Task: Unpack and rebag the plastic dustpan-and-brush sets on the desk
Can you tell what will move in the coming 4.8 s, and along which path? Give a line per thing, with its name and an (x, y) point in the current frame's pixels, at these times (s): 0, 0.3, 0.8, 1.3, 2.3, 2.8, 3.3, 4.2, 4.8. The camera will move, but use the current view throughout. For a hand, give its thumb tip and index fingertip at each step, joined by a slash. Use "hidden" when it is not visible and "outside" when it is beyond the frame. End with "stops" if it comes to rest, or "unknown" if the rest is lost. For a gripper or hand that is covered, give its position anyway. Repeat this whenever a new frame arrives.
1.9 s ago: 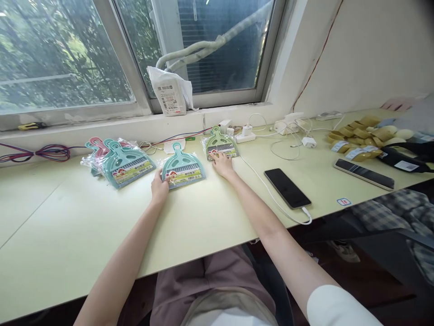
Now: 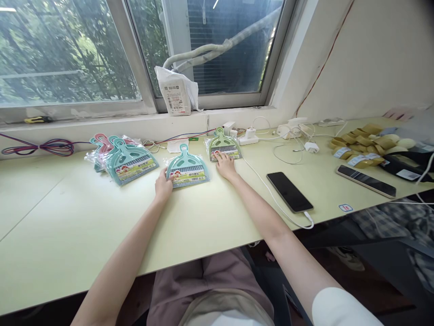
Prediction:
right hand: (218, 162)/(215, 154) (218, 162)/(215, 154) (218, 163)/(214, 155) (217, 163)/(214, 154) (230, 160)/(227, 151) (235, 161)/(234, 148) (229, 162)/(223, 154) (226, 162)/(217, 154) (225, 161)/(216, 154)

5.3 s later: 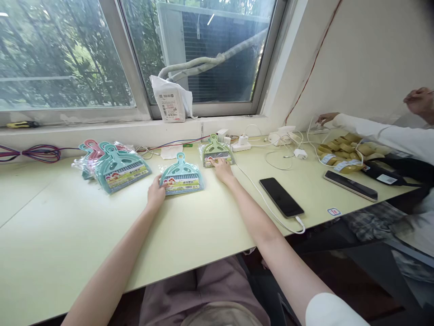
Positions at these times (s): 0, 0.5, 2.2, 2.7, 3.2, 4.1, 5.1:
bagged teal dustpan-and-brush set: (182, 177) (181, 178) (183, 179) (173, 172) (183, 176) (218, 154) (216, 158)
teal plastic dustpan: (121, 169) (121, 169) (121, 169) (121, 169) (121, 169) (124, 169) (156, 176)
small teal brush with gray bristles: (120, 167) (120, 167) (120, 167) (120, 167) (120, 167) (122, 166) (154, 173)
colorful paper label card: (126, 176) (126, 176) (126, 176) (126, 176) (126, 176) (130, 176) (159, 180)
clear plastic bag: (123, 171) (123, 171) (123, 171) (123, 171) (123, 171) (125, 170) (156, 176)
left hand: (165, 183)/(163, 174) (165, 183)/(163, 174) (165, 184)/(156, 175) (157, 181)/(152, 177) (167, 181)/(162, 177) (111, 189)/(101, 183) (149, 188)/(147, 183)
right hand: (218, 166)/(211, 161) (217, 167)/(211, 160) (218, 168)/(210, 156) (193, 171)/(193, 164) (193, 177)/(194, 164) (226, 163)/(232, 152) (190, 195)/(179, 186)

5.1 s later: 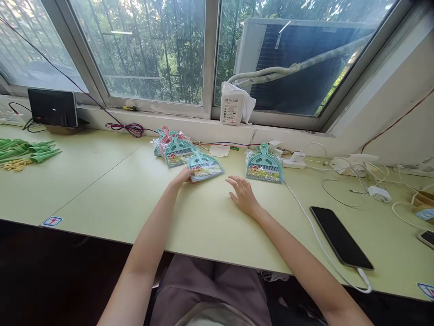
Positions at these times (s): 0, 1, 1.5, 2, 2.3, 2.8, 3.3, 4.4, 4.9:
teal plastic dustpan: (203, 166) (232, 174) (232, 174) (230, 174) (230, 173) (224, 173) (223, 173) (214, 166) (227, 162)
small teal brush with gray bristles: (202, 163) (232, 172) (232, 172) (230, 172) (230, 171) (223, 170) (223, 170) (214, 163) (226, 160)
colorful paper label card: (205, 170) (228, 185) (229, 184) (227, 185) (227, 184) (222, 181) (222, 180) (217, 173) (231, 170)
clear plastic bag: (203, 166) (232, 174) (232, 174) (230, 174) (230, 173) (224, 173) (224, 173) (216, 168) (228, 163)
left hand: (197, 174)/(196, 169) (222, 177)/(221, 172) (225, 185)/(224, 171) (223, 175)/(223, 169) (223, 175)/(223, 169) (218, 171)/(215, 169) (218, 171)/(217, 168) (205, 166)/(204, 163) (220, 171)/(216, 166)
right hand: (232, 192)/(225, 181) (232, 192)/(222, 183) (231, 193)/(222, 183) (229, 190)/(225, 187) (229, 189)/(228, 191) (228, 188)/(226, 191) (233, 185)/(229, 186) (232, 187)/(228, 184) (240, 175)/(240, 179)

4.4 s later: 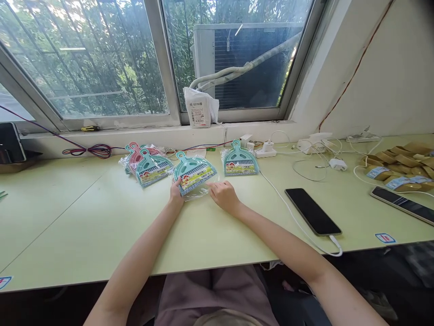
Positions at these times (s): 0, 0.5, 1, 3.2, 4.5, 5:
teal plastic dustpan: (193, 173) (203, 166) (206, 171) hidden (208, 183) (208, 183)
small teal brush with gray bristles: (192, 170) (201, 165) (204, 170) hidden (207, 184) (207, 184)
colorful paper label card: (197, 179) (208, 174) (211, 178) (226, 200) stops
clear plastic bag: (194, 175) (202, 167) (199, 175) (170, 173) stops
left hand: (182, 176)/(181, 172) (196, 177)/(193, 172) (183, 172)/(193, 172) unknown
right hand: (211, 190)/(208, 188) (215, 177)/(217, 180) (216, 178)/(225, 183) (223, 184)/(228, 190) stops

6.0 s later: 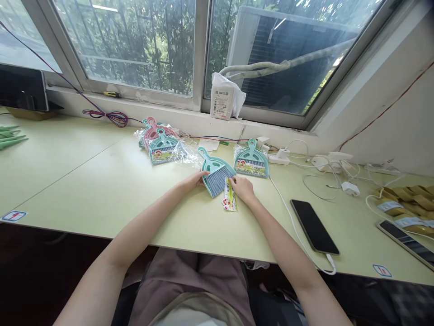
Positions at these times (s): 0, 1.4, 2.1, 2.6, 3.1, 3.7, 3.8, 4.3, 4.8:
teal plastic dustpan: (217, 174) (217, 174) (217, 173) (223, 177) (220, 176) (195, 191) (196, 193) (202, 203) (208, 177)
small teal brush with gray bristles: (216, 175) (216, 175) (216, 174) (222, 177) (236, 183) (253, 190) (243, 187) (238, 193) (244, 189)
colorful paper label card: (230, 195) (229, 194) (229, 195) (270, 192) stops
left hand: (210, 174)/(212, 173) (211, 173)/(212, 173) (211, 174)/(212, 173) (218, 178)/(218, 173) (209, 169)/(211, 169) (190, 167)/(187, 175) (193, 169)/(190, 177) (206, 184)/(203, 184) (198, 166)/(202, 166)
right hand: (230, 178)/(232, 185) (230, 178)/(232, 184) (230, 179)/(232, 184) (241, 170)/(240, 168) unknown

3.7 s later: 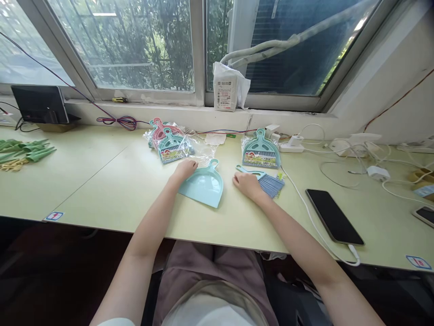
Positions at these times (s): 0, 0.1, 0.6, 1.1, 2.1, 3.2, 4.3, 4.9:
teal plastic dustpan: (205, 186) (206, 188) (212, 197) (216, 172) (231, 189) (221, 170) (227, 171) (232, 162)
small teal brush with gray bristles: (264, 181) (253, 179) (248, 186) (254, 181) (231, 187) (220, 169) (225, 169) (230, 161)
colorful paper label card: (279, 182) (279, 182) (279, 182) (279, 182) (279, 182) (261, 183) (233, 176) (239, 165)
left hand: (198, 163)/(196, 170) (201, 165)/(198, 173) (215, 178)/(212, 178) (205, 162)/(209, 161) (232, 176)/(224, 175) (218, 171)/(215, 163) (227, 178)/(219, 162) (213, 163)/(211, 156)
right hand: (236, 177)/(237, 181) (230, 181)/(231, 186) (241, 181)/(239, 175) (251, 172)/(255, 172) (230, 171)/(228, 175) (266, 180)/(269, 175) (236, 171)/(247, 155) (238, 168)/(239, 166)

